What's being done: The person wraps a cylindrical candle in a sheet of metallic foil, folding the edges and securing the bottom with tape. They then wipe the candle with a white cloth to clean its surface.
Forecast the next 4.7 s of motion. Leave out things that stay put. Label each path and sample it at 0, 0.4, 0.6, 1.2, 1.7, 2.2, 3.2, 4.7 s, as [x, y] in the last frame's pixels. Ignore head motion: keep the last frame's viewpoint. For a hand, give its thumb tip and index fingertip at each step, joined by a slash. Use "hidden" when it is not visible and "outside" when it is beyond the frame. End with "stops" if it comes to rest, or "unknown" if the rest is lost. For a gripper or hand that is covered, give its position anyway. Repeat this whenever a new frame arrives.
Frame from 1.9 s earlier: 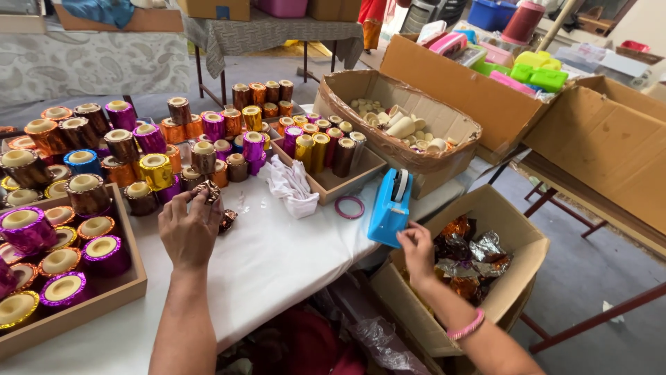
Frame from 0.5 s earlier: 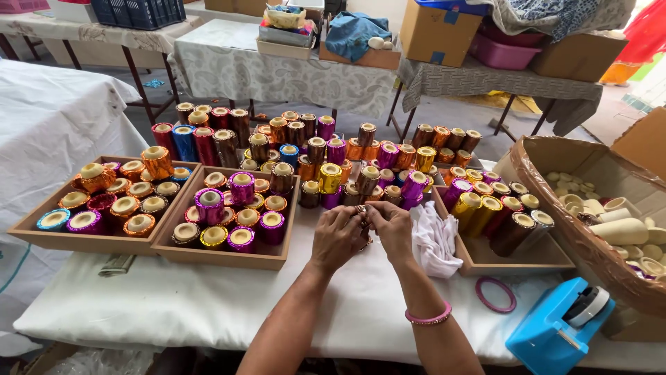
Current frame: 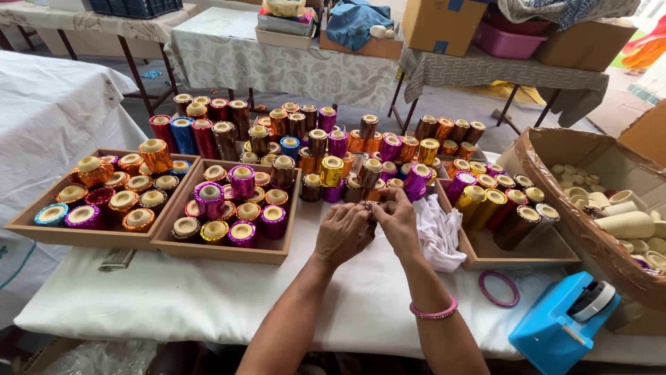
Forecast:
brown foil-wrapped candle: [366, 219] [366, 220] [367, 220] [363, 220] [364, 217] [356, 216] [354, 205] [349, 204]
left hand: [372, 227]/[366, 214] [376, 228]/[366, 195] [377, 231]/[369, 194] [364, 216]/[360, 192] [366, 216]/[369, 202] [361, 216]/[350, 186] [362, 219]/[348, 191] [354, 218]/[345, 189]
right hand: [372, 203]/[379, 194] [370, 210]/[378, 194] [370, 212]/[378, 189] [372, 204]/[377, 188] [387, 195]/[379, 194] [375, 199]/[362, 195] [359, 215]/[371, 195] [354, 220]/[365, 207]

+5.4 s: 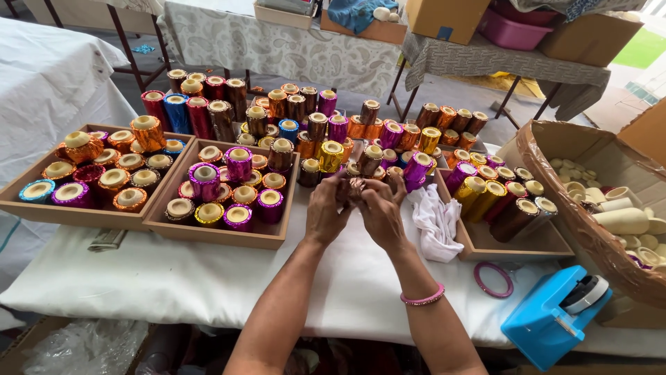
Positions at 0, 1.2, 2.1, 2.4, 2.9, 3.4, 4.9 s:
left hand: [354, 204]/[342, 170] [356, 199]/[340, 184] [357, 198]/[350, 186] [358, 201]/[353, 190] [360, 202]/[357, 191] [361, 206]/[352, 186] [359, 204]/[358, 191]

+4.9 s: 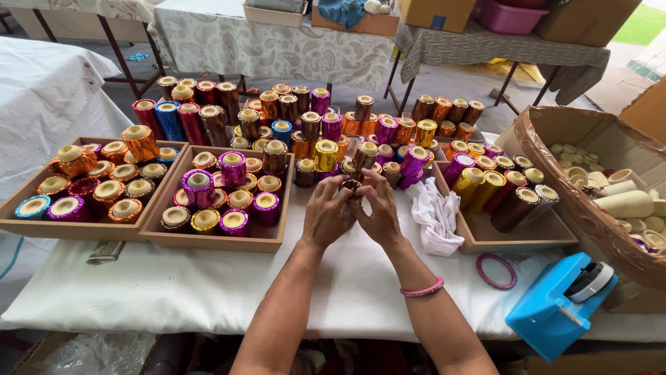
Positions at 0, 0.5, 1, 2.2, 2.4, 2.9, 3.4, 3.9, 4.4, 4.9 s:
small cream round cap: hidden hidden hidden hidden hidden hidden hidden hidden [453, 127] [364, 181]
left hand: [353, 203]/[352, 189] [348, 202]/[350, 192] [362, 202]/[353, 193] [359, 196]/[347, 191] [359, 195]/[347, 190] [359, 194]/[347, 191] [363, 192]/[351, 192] [374, 193]/[362, 191] [373, 199]/[366, 192] [363, 196]/[352, 176]
right hand: [351, 202]/[359, 191] [349, 203]/[355, 187] [368, 191]/[384, 174] [621, 228]/[650, 222] [621, 214]/[635, 220] [606, 238]/[610, 243] [607, 238]/[615, 244] outside [452, 137]/[461, 123] [364, 187]/[368, 176]

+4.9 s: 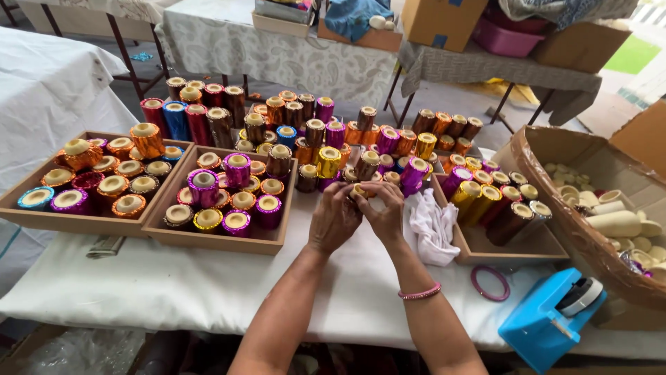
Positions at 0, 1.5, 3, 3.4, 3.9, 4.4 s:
brown foil-wrapped candle: [354, 202] [484, 217] [489, 211] stops
small cream round cap: [359, 191] [499, 197] stops
left hand: [357, 204]/[348, 184] [366, 211]/[342, 174] [349, 206]/[338, 170] [345, 212]/[340, 186] [347, 214]/[343, 190] [350, 214]/[346, 191]
right hand: [359, 196]/[363, 185] [486, 202]/[526, 180] [653, 239]/outside [588, 245]/[590, 239] [580, 245]/[591, 235] [611, 220]/[620, 228]

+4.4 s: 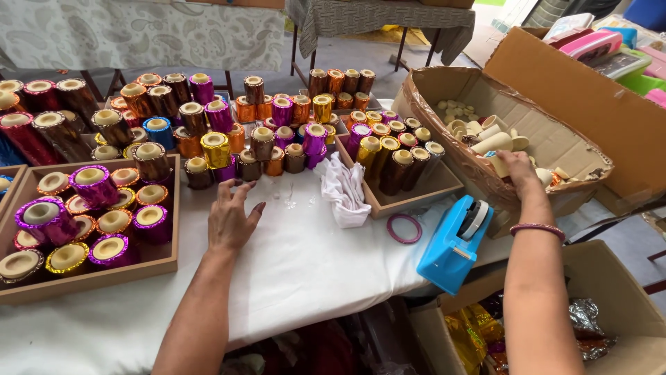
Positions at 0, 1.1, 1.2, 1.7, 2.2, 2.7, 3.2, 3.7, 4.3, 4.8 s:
bare cream cylindrical candle: [543, 177] [543, 177] [543, 177] [543, 177] [543, 177] [543, 177] [534, 167] [527, 131] [225, 197] [214, 193]
white cloth: [344, 191] [344, 191] [344, 191] [344, 191] [344, 191] [344, 191] [344, 191] [344, 191] [344, 191] [324, 177]
small blue foil-trimmed piece: [492, 157] [501, 160] [499, 162] [490, 164] [490, 172] hidden hidden hidden hidden hidden
left hand: [262, 206]/[252, 183] [265, 210]/[256, 187] [264, 209]/[254, 188] [266, 213]/[255, 190] [267, 219]/[259, 195] [263, 230]/[254, 206] [266, 230]/[257, 208] [265, 215]/[257, 192] [210, 180]/[230, 179] [187, 177]/[215, 177]
right hand: [497, 151]/[506, 156] [487, 165]/[513, 154] [491, 166]/[508, 156] [479, 165]/[496, 156] [486, 181]/[494, 166] [489, 171]/[513, 168] [533, 166]/[539, 163] [518, 141]/[535, 119] [230, 201]/[227, 173] [325, 178]/[323, 175]

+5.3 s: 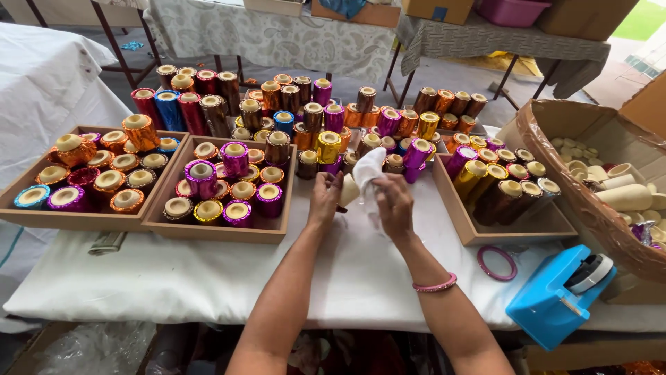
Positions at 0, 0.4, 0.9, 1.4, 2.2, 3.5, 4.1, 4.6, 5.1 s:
bare cream cylindrical candle: [348, 191] [348, 200] [344, 204] [360, 198] [349, 196] [359, 193] [362, 188] [355, 192] [355, 179]
white cloth: [369, 182] [357, 192] [353, 194] [365, 192] [354, 191] [362, 194] [364, 193] [359, 184] [367, 196]
left hand: [338, 174]/[337, 179] [341, 175]/[346, 184] [337, 177]/[348, 190] [345, 176]/[352, 185] [338, 178]/[348, 182] [346, 169]/[348, 183] [353, 172]/[350, 175] [335, 166]/[350, 181] [350, 170]/[338, 167]
right hand: [382, 190]/[378, 182] [361, 197]/[360, 187] [354, 206]/[346, 197] [368, 195]/[360, 183] [358, 197]/[351, 187] [362, 197]/[356, 181] [369, 189]/[362, 174] [364, 188]/[359, 181] [371, 173]/[362, 177]

